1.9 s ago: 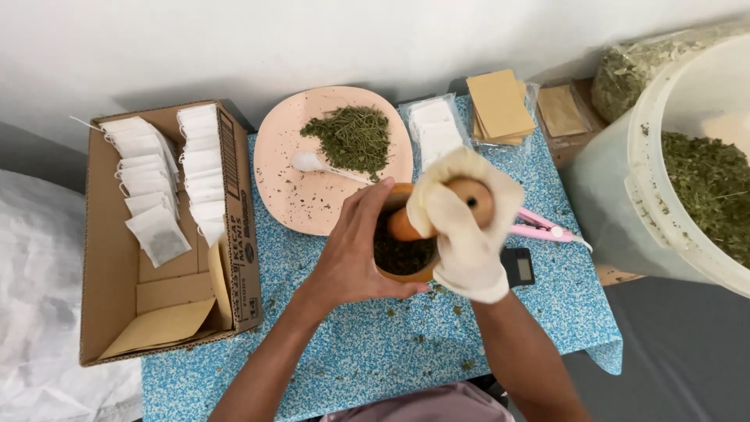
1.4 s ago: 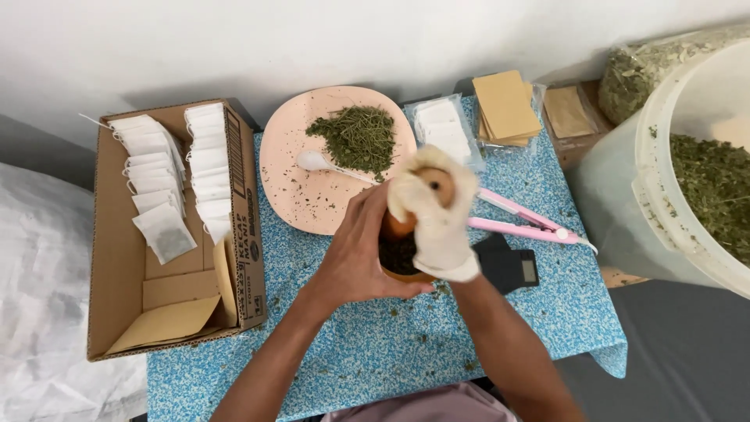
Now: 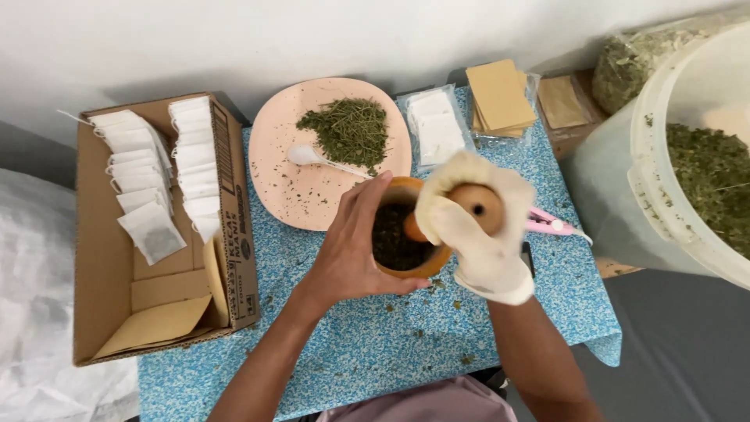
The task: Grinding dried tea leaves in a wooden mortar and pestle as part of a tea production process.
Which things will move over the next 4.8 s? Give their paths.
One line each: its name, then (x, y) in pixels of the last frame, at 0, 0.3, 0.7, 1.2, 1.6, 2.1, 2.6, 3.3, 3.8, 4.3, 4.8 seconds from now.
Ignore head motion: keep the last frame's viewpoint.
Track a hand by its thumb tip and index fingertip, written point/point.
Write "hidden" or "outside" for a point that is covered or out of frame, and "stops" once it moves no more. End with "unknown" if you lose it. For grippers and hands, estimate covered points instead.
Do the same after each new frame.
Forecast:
wooden pestle: (451, 217) (436, 210) (424, 218) (450, 211) (421, 215) (425, 187) (404, 214) (412, 220) (430, 196) (430, 220) (445, 200)
right hand: (418, 203)/(425, 212) (405, 182)/(411, 198) (420, 171)/(416, 190) (462, 174)/(450, 192) (397, 184)/(401, 200) (401, 149)/(403, 172) (360, 214)/(375, 228) (371, 209)/(382, 221) (424, 149)/(417, 177) (403, 172)/(407, 201) (471, 149)/(453, 174)

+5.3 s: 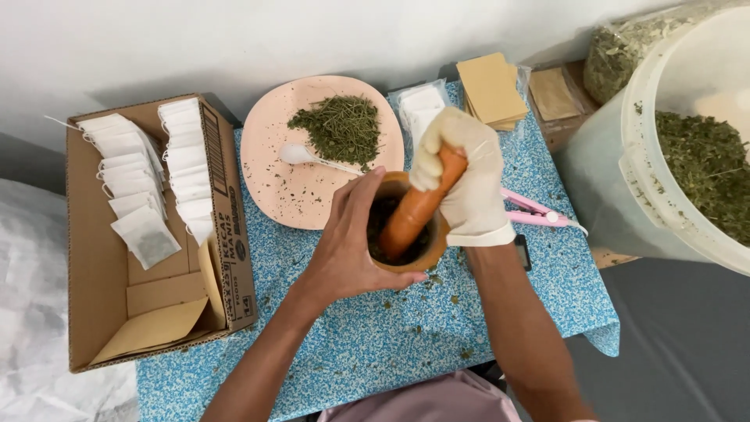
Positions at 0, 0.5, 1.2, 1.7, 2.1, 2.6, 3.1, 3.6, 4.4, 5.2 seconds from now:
wooden pestle: (421, 202) (412, 182) (402, 179) (393, 204) (409, 193) (429, 208) (424, 194) (428, 191) (438, 212) (426, 204)
right hand: (445, 122)/(432, 149) (445, 105)/(431, 126) (353, 170)/(370, 183) (342, 190)/(359, 206) (378, 163)/(380, 186) (407, 167)/(411, 201) (449, 146)/(429, 171) (421, 166)/(413, 180) (448, 187)/(437, 202) (448, 179)/(434, 192)

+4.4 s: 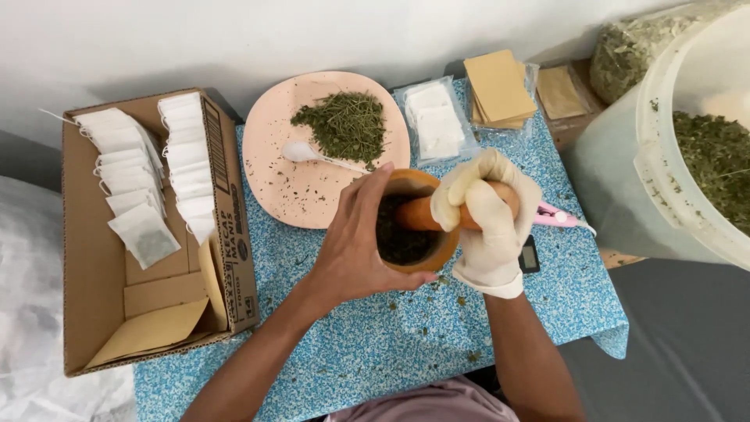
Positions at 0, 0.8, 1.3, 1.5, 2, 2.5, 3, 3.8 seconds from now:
wooden pestle: (455, 210) (442, 202) (432, 197) (464, 195) (473, 194) (474, 204) (432, 197) (435, 216)
left hand: (432, 279)/(388, 168) (431, 280)/(387, 167) (432, 280)/(387, 167) (434, 279)/(387, 166) (434, 280)/(388, 167) (437, 282)/(393, 176) (447, 284)/(378, 180) (427, 302)/(398, 180)
right hand: (466, 183)/(453, 200) (467, 175)/(450, 189) (436, 169)/(429, 185) (467, 175)/(455, 192) (493, 166)/(475, 180) (485, 172)/(477, 192) (423, 166)/(417, 180) (436, 199)/(428, 215)

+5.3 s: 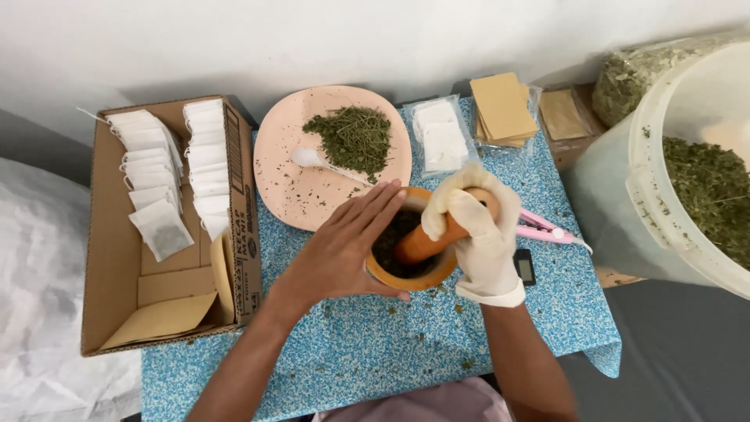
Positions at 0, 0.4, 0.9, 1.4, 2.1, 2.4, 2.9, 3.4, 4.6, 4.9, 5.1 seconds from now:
wooden pestle: (445, 226) (435, 219) (438, 208) (450, 221) (443, 222) (468, 227) (474, 221) (449, 217) (411, 241) stops
wooden mortar: (410, 239) (410, 241) (408, 243) (415, 248) (413, 241) (412, 247) (413, 240) (403, 240) (393, 247) stops
left hand: (408, 305)/(402, 195) (424, 305)/(405, 205) (422, 311)/(397, 198) (427, 316)/(405, 199) (415, 309)/(413, 189) (428, 296)/(394, 204) (420, 298)/(405, 186) (406, 302)/(388, 180) (399, 314)/(383, 186) (415, 306)/(374, 189) (403, 314)/(382, 181)
right hand: (447, 195)/(440, 213) (424, 183)/(423, 202) (436, 174)/(431, 188) (433, 201)/(433, 220) (424, 198)/(425, 213) (484, 194)/(468, 204) (484, 187)/(473, 203) (434, 185)/(430, 202) (391, 217)/(391, 230) (415, 211)/(401, 227) (399, 218)/(391, 235)

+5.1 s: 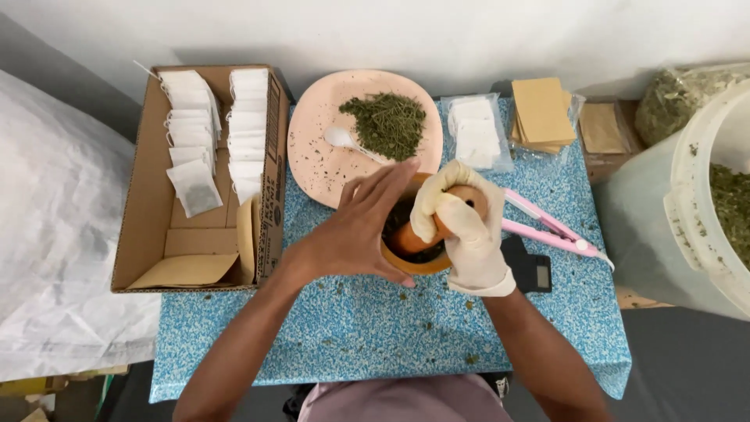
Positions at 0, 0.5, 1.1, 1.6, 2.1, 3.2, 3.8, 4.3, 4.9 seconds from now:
wooden pestle: (438, 220) (442, 214) (445, 223) (440, 229) (437, 225) (459, 219) (460, 205) (462, 204) (455, 197)
left hand: (417, 295)/(414, 163) (411, 295)/(416, 168) (411, 294)/(417, 171) (408, 299)/(413, 169) (417, 297)/(417, 178) (422, 297)/(407, 175) (426, 298)/(403, 173) (423, 295)/(402, 174) (426, 295)/(409, 167)
right hand: (433, 193)/(421, 211) (436, 180)/(426, 198) (461, 196)/(443, 210) (438, 206)/(430, 225) (430, 202)/(420, 218) (508, 194)/(475, 206) (470, 169)/(454, 185) (467, 147)/(475, 179) (451, 156)/(442, 178)

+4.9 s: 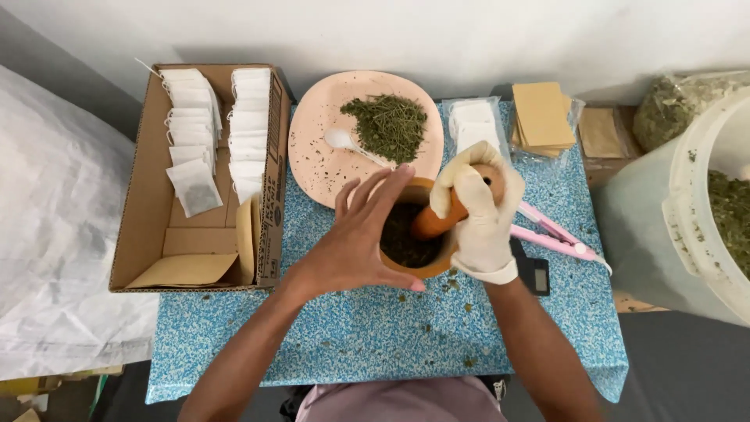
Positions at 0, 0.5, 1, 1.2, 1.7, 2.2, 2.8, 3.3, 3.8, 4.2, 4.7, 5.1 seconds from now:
wooden pestle: (457, 202) (449, 205) (455, 209) (464, 208) (460, 209) (466, 212) (474, 220) (477, 218) (472, 225) (459, 224) (465, 232) (446, 224)
left hand: (427, 299)/(411, 171) (427, 303)/(417, 174) (422, 306)/(424, 182) (422, 299)/(416, 182) (423, 298)/(421, 182) (418, 301)/(416, 180) (429, 298)/(420, 185) (430, 300)/(419, 182) (434, 299)/(429, 185) stops
right hand: (454, 162)/(444, 183) (430, 170)/(428, 191) (438, 173)/(433, 194) (458, 169)/(448, 193) (451, 165)/(444, 190) (462, 173)/(451, 193) (482, 186)/(463, 199) (492, 175)/(470, 195) (492, 190)/(466, 203) (461, 181)/(443, 198) (502, 201)/(465, 210) (445, 189)/(432, 205)

